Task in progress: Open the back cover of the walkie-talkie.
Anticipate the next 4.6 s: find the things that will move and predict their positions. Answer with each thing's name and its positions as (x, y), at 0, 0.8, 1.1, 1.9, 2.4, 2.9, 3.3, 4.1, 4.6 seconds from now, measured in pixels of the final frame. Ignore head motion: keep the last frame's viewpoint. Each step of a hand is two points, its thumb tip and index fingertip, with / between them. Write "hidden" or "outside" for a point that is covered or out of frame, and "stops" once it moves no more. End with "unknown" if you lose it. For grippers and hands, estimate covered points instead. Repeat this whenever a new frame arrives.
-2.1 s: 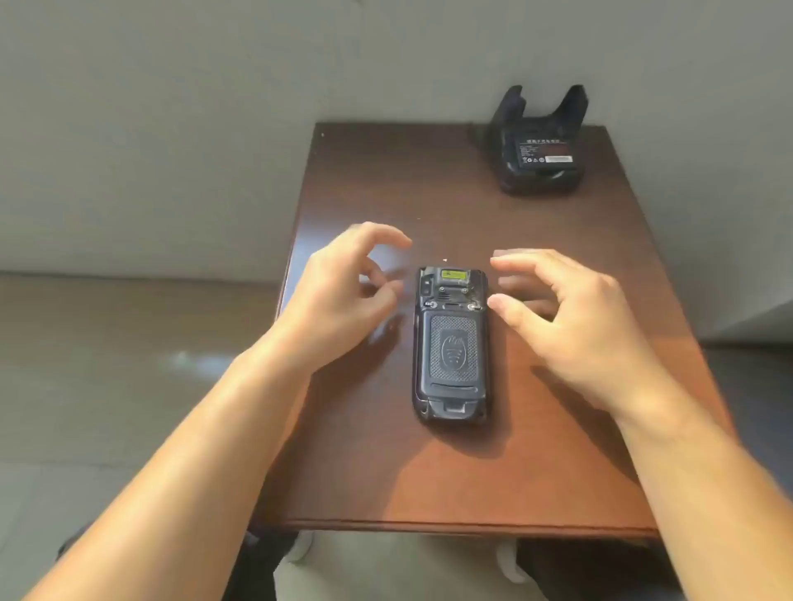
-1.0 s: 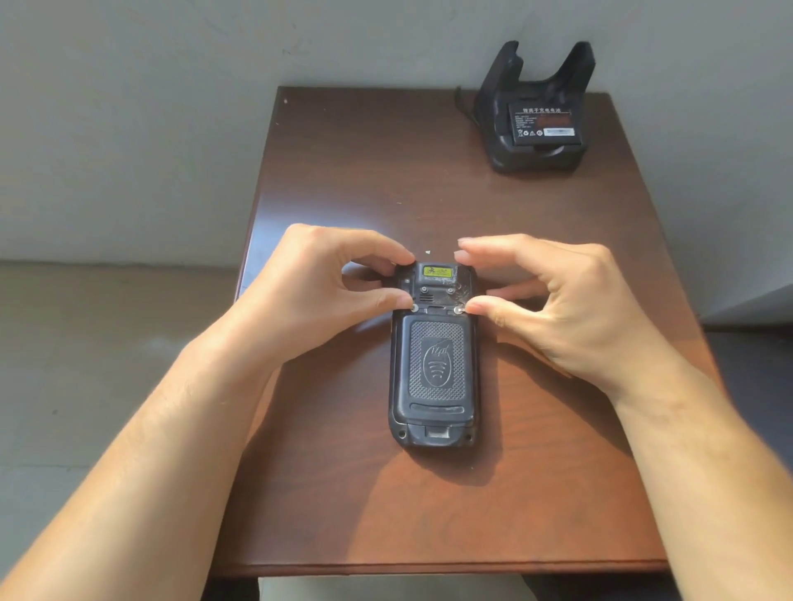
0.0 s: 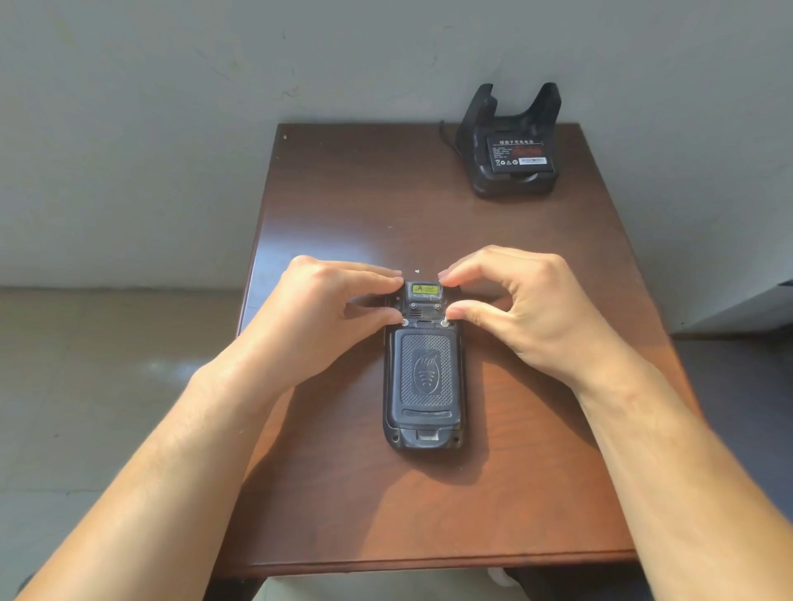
black textured back cover: (425, 374) (425, 374) (425, 374) (425, 374) (425, 374) (425, 374) (422, 371) (426, 367) (531, 379)
left hand: (395, 317)/(394, 284) (387, 301)/(390, 281) (391, 308)/(389, 278) (394, 301)/(394, 283) (376, 298)/(392, 282) (380, 297)/(389, 280) stops
right hand: (447, 308)/(446, 282) (442, 297)/(439, 277) (444, 296)/(437, 279) (396, 308)/(411, 273) (387, 300)/(401, 277) (412, 351)/(423, 298) (395, 437)/(410, 320) (413, 343)/(402, 313) (531, 342)/(514, 331)

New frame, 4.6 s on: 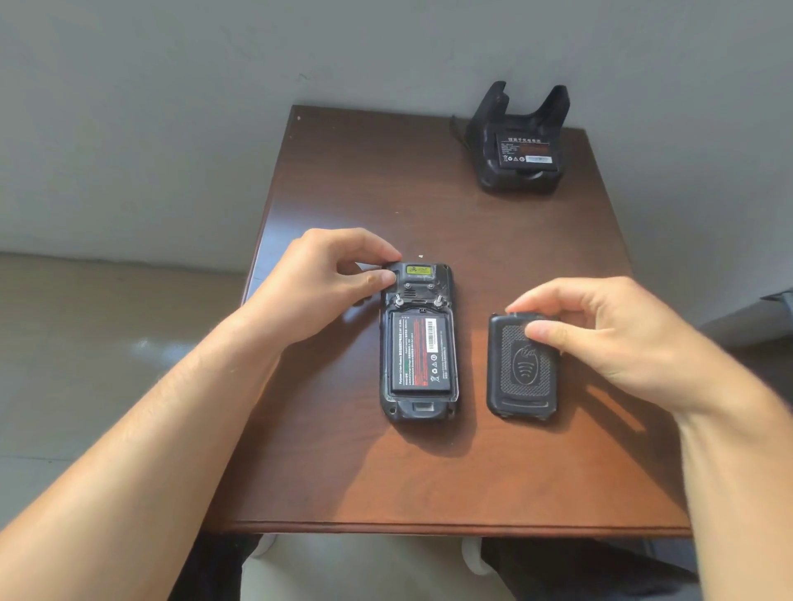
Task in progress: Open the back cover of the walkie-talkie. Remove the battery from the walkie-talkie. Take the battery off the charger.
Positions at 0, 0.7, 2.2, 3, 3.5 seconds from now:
black textured back cover: (524, 366) (524, 367) hidden (488, 370) (488, 370)
black battery with label: (420, 352) (420, 352) (426, 347) (552, 243) hidden
right hand: (526, 329)/(511, 318) (522, 336)/(515, 320) (423, 387)/(376, 298) (519, 218)/(536, 245) (507, 218)/(558, 207)

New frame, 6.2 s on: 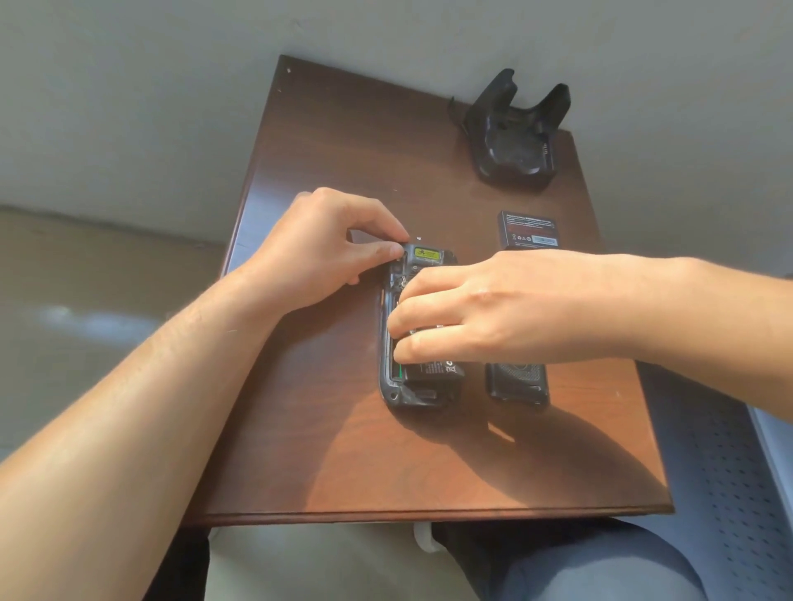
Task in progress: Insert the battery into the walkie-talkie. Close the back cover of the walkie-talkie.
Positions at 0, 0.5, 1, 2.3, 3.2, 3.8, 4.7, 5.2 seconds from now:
black textured back cover: (517, 377) (517, 377) (517, 377) (517, 377) (517, 377) (517, 377) (517, 377) (583, 411)
left hand: (397, 246)/(406, 243) (395, 245)/(407, 244) (396, 246)/(410, 241) (407, 272)/(417, 231) (405, 270)/(413, 229) (403, 270)/(410, 231) (391, 264)/(410, 231) (381, 254)/(413, 231)

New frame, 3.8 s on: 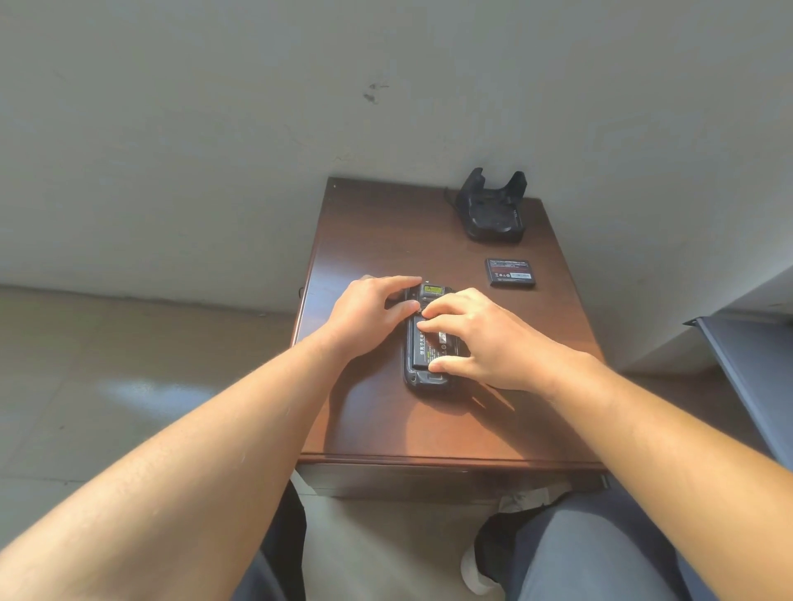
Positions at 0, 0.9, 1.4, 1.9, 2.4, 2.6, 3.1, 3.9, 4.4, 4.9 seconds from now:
black textured back cover: (502, 369) (502, 369) (505, 353) (471, 328) (436, 336) (437, 335) (434, 337) stops
left hand: (414, 301)/(417, 276) (406, 297)/(417, 276) (399, 292)/(419, 276) (405, 292)/(419, 275) (409, 295)/(420, 277) (408, 294)/(420, 275) (408, 295)/(418, 276) (410, 310)/(415, 300) (414, 313)/(418, 309) (415, 315)/(418, 309)
right hand: (430, 366)/(420, 326) (505, 332)/(500, 312) (493, 390)/(493, 313) (477, 298)/(463, 290) (438, 308)/(423, 299) (438, 309)/(425, 297) (435, 318)/(434, 297) (431, 341)/(445, 308) (432, 338)/(448, 312) (434, 335)/(452, 318)

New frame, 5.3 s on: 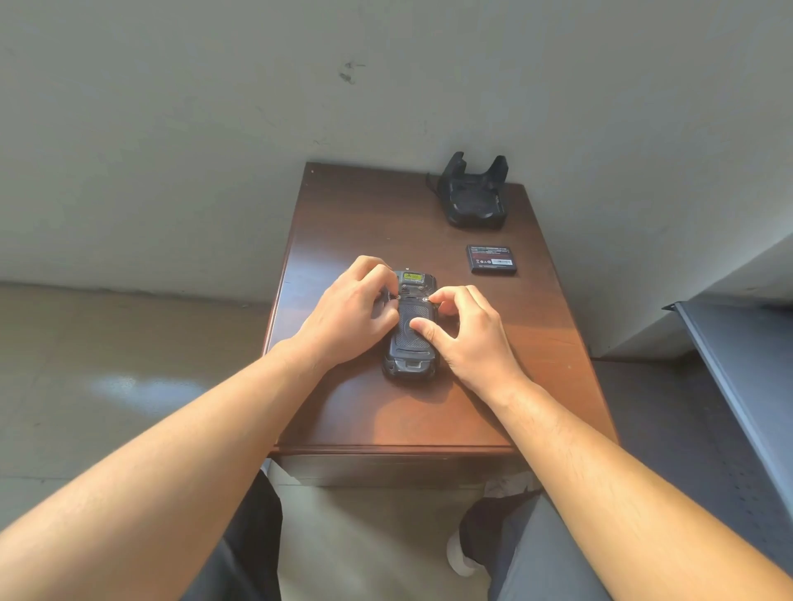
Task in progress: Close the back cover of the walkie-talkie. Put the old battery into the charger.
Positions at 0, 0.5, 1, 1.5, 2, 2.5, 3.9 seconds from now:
black battery with label: (492, 259) (492, 259) (492, 259) (498, 246) (480, 171) (480, 186) (476, 188)
left hand: (391, 303)/(393, 296) (391, 305)/(388, 302) (371, 292)/(380, 263) (381, 282)/(384, 260) (378, 273)/(383, 262) (378, 275)/(383, 264) (379, 280)/(382, 270)
right hand: (415, 321)/(432, 305) (414, 321)/(430, 304) (485, 256)/(494, 227) (501, 266)/(484, 245) (485, 196)/(475, 169) (480, 205)/(471, 184) (475, 211)/(464, 178)

